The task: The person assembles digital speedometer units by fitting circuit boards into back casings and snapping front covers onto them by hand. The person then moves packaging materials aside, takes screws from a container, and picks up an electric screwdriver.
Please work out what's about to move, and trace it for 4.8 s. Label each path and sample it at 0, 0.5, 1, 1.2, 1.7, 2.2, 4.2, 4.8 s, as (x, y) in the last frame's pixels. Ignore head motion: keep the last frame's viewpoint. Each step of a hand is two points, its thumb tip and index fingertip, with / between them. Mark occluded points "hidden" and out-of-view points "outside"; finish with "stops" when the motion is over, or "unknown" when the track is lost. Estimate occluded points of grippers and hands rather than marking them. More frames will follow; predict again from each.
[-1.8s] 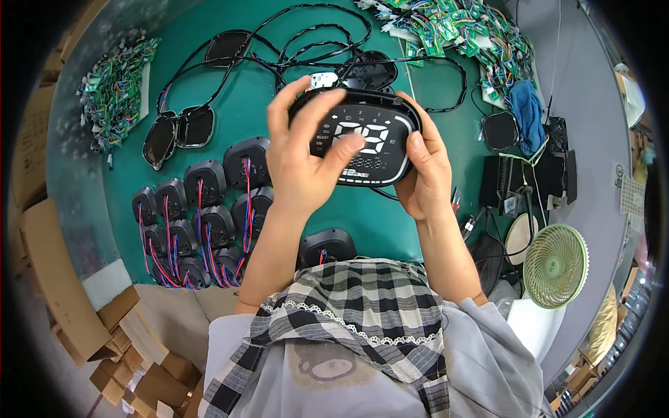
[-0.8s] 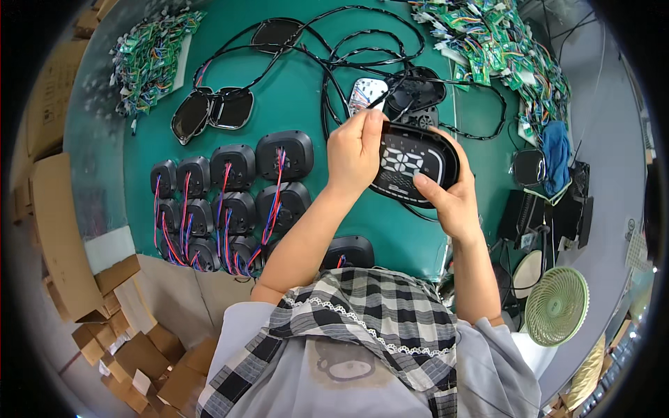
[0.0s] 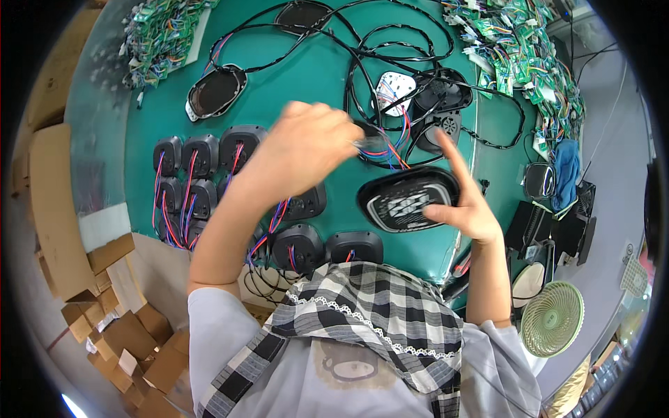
black speedometer back casing with cable: (408, 198) (430, 275) (464, 223) (482, 244) (475, 241) (497, 264) hidden (391, 190)
speedometer display circuit board: (410, 205) (388, 247) hidden hidden hidden hidden hidden hidden
tinted front cover with chrome rim: (364, 138) (378, 169) (418, 198) (419, 200) (419, 200) (426, 203) hidden hidden
left hand: (353, 152)/(354, 140) (326, 161)/(325, 138) (388, 164)/(368, 134) (394, 165)/(376, 137) (397, 163)/(377, 128) (401, 176)/(374, 136) (148, 404)/(145, 389) (205, 310)/(205, 307)
right hand: (428, 211)/(439, 137) (412, 252)/(392, 189) (438, 183)/(439, 150) (440, 189)/(442, 153) (433, 202)/(440, 155) (491, 183)/(458, 147) unknown

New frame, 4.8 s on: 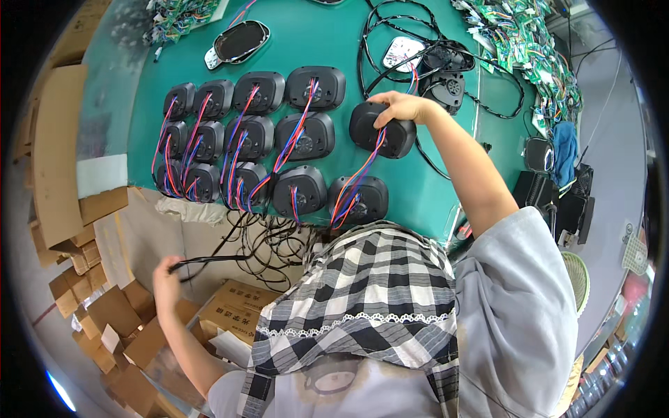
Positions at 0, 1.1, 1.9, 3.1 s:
black speedometer back casing with cable: (382, 130) (356, 172) stops
speedometer display circuit board: (403, 54) (412, 64) (446, 48) (262, 5)
left hand: (176, 266)/(177, 264) (390, 102)/(383, 83) (404, 100)/(400, 93) unknown
right hand: (379, 126)/(363, 112) (435, 89)/(435, 93) (467, 73)/(455, 73) (459, 81)/(457, 73)

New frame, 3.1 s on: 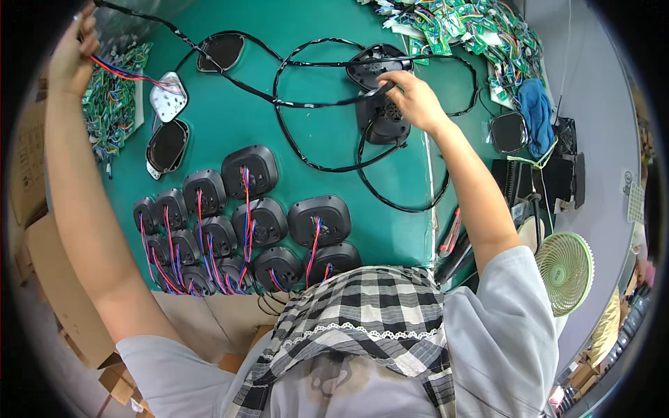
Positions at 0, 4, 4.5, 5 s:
black speedometer back casing with cable: (378, 66) (413, 116) (575, 89) (528, 2)
speedometer display circuit board: (168, 96) (419, 298) stops
right hand: (385, 91)/(381, 81) (468, 114)/(422, 87) (601, 120)/(589, 85) unknown

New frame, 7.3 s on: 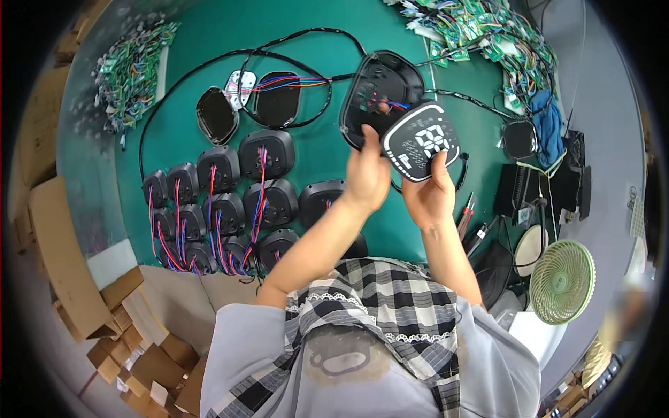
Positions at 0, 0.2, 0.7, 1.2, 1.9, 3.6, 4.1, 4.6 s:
black speedometer back casing with cable: (382, 99) (410, 117) (383, 149) (396, 143) (394, 153) (462, 181) hidden hidden
speedometer display circuit board: (420, 141) (417, 164) (425, 142) (406, 145) (398, 155) hidden hidden hidden
left hand: (361, 125)/(387, 110) (389, 184)/(386, 137) (338, 119)/(361, 121) (341, 121)/(367, 118) unknown
right hand: (445, 157)/(417, 132) (441, 165)/(418, 145) (438, 149)/(447, 118) (406, 166)/(436, 107) (397, 194)/(416, 119) (508, 173)/(474, 134) unknown

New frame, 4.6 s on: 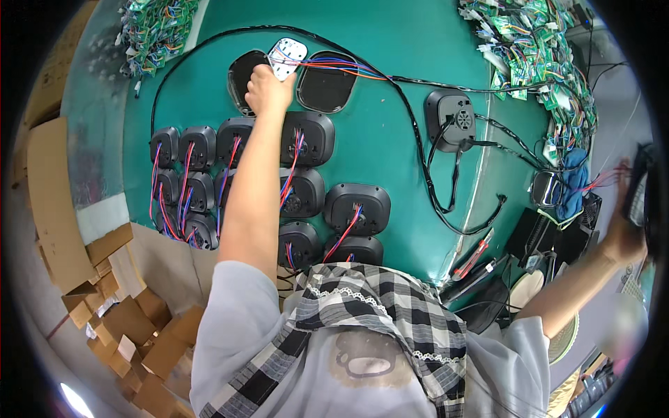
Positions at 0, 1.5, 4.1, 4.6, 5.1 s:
black speedometer back casing with cable: hidden (400, 205) hidden (466, 56) (404, 137)
tinted front cover with chrome rim: (248, 82) (430, 239) hidden hidden hidden
left hand: (289, 69)/(271, 70) (385, 186)/(366, 146) unknown

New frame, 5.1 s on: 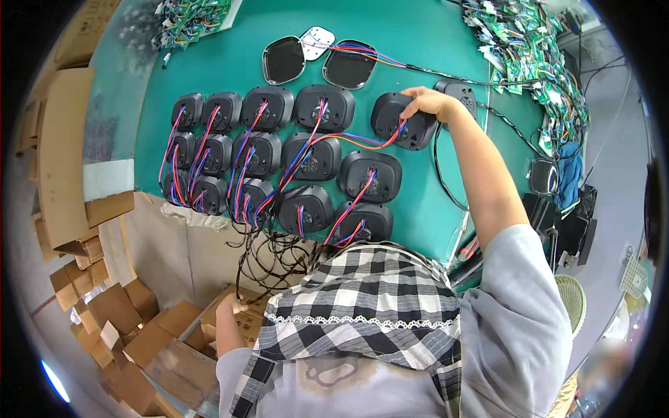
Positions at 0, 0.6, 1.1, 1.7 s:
black speedometer back casing with cable: (403, 121) (374, 137) (388, 131) (454, 111)
black speedometer back casing with cable: (457, 99) (457, 99) (455, 101) (570, 115)
left hand: (245, 307)/(236, 305) (310, 173)/(304, 154) (393, 130)/(394, 118) (461, 53)/(455, 92)
right hand: (402, 115)/(392, 102) (373, 132)/(374, 105) (426, 147)/(432, 141) (399, 276)/(373, 231)

